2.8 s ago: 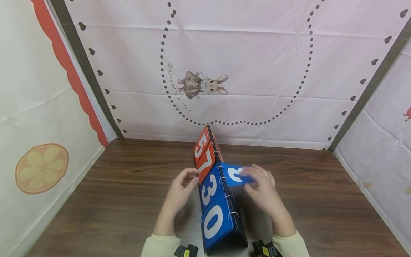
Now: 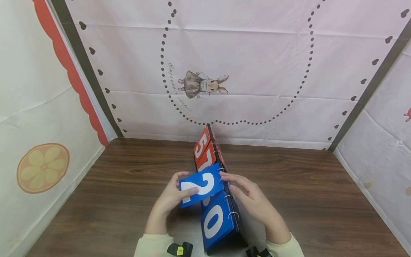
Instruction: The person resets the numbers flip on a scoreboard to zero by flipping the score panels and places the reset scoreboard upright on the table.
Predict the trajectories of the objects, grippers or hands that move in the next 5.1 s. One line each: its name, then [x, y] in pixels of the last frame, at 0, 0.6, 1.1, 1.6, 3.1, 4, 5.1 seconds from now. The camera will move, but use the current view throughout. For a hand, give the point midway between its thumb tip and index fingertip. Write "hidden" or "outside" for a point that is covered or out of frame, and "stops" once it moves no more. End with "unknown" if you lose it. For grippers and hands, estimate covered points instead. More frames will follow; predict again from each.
blue number card (3/2): [200, 186] [206, 189] [208, 188] [211, 187] [212, 191] [212, 191] hidden
blue number card (2/1): hidden hidden hidden hidden [246, 160] [199, 169] [203, 187]
left hand: [185, 179] [192, 182] [194, 184] [195, 184] [211, 182] unknown
right hand: [217, 181] [224, 177] [224, 186] [223, 189] [246, 164] [214, 182] [225, 179]

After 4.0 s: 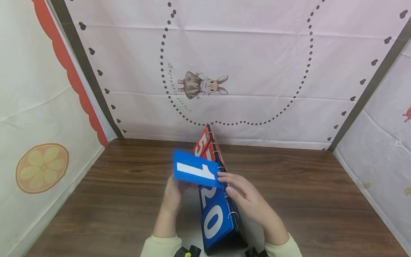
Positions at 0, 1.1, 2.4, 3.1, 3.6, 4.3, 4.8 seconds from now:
blue number card (2/1): [198, 170] [202, 188] [214, 189] stops
blue number card (1/0): hidden hidden hidden [234, 178] [244, 161] [231, 155] [222, 159]
right hand: [214, 183] [225, 180] [222, 185] [228, 180] [248, 162] [224, 176] [221, 177]

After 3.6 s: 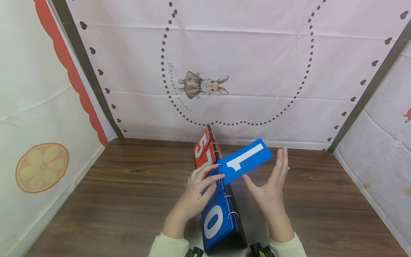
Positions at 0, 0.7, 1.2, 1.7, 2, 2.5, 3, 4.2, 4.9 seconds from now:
blue number card (1/0): [245, 161] [232, 154] [222, 159] [228, 155] [215, 163] [197, 179] [201, 186] [212, 190] [211, 190]
right hand: [248, 162] [224, 176] [221, 177] [221, 177] [219, 178] [216, 182] [215, 184] [222, 178] [226, 156]

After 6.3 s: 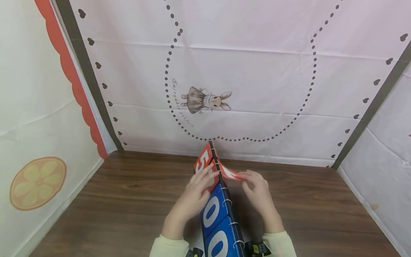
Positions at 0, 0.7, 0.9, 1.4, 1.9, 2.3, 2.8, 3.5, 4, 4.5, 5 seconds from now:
red number card (7/6): [230, 173] [240, 157] [234, 153] [226, 150] [210, 154] [210, 154] [199, 163] [209, 180] [211, 180] [210, 184] [210, 184]
left hand: [207, 180] [211, 181] [210, 182] [207, 179] [198, 174] [195, 169] [182, 175] [195, 191] [199, 191] [199, 190] [199, 182]
right hand: [231, 178] [236, 167] [229, 175] [217, 183] [216, 184] [216, 186] [216, 186] [222, 182] [227, 188] [223, 189] [242, 171]

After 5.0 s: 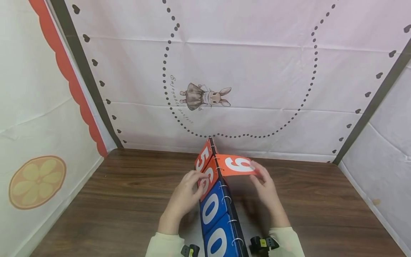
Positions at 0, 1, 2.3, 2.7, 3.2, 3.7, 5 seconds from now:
red number card (6/5): [235, 165] [228, 154] [197, 168] [201, 169] [207, 168] [208, 180] [206, 187]
left hand: [199, 180] [211, 179] [184, 172] [185, 178] [185, 178] [191, 187] [195, 185]
right hand: [242, 168] [219, 176] [225, 175] [218, 189] [219, 190] [217, 191] [220, 179]

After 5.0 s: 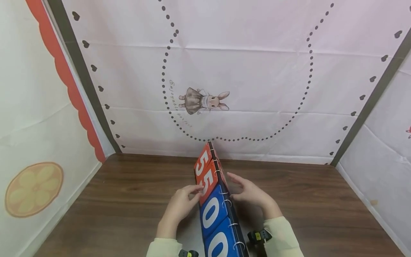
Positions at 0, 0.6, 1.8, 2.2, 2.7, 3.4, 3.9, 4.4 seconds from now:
red number card (5/4): hidden [227, 174] [237, 151] [223, 149] [193, 170] [199, 184] [205, 186] [207, 184]
left hand: [195, 189] [195, 187] [232, 148] [225, 147] [170, 161] [176, 181] [187, 185] [188, 188]
right hand: [220, 183] [226, 180] [238, 153] [233, 162] [231, 174] [230, 178] [226, 185] [220, 186]

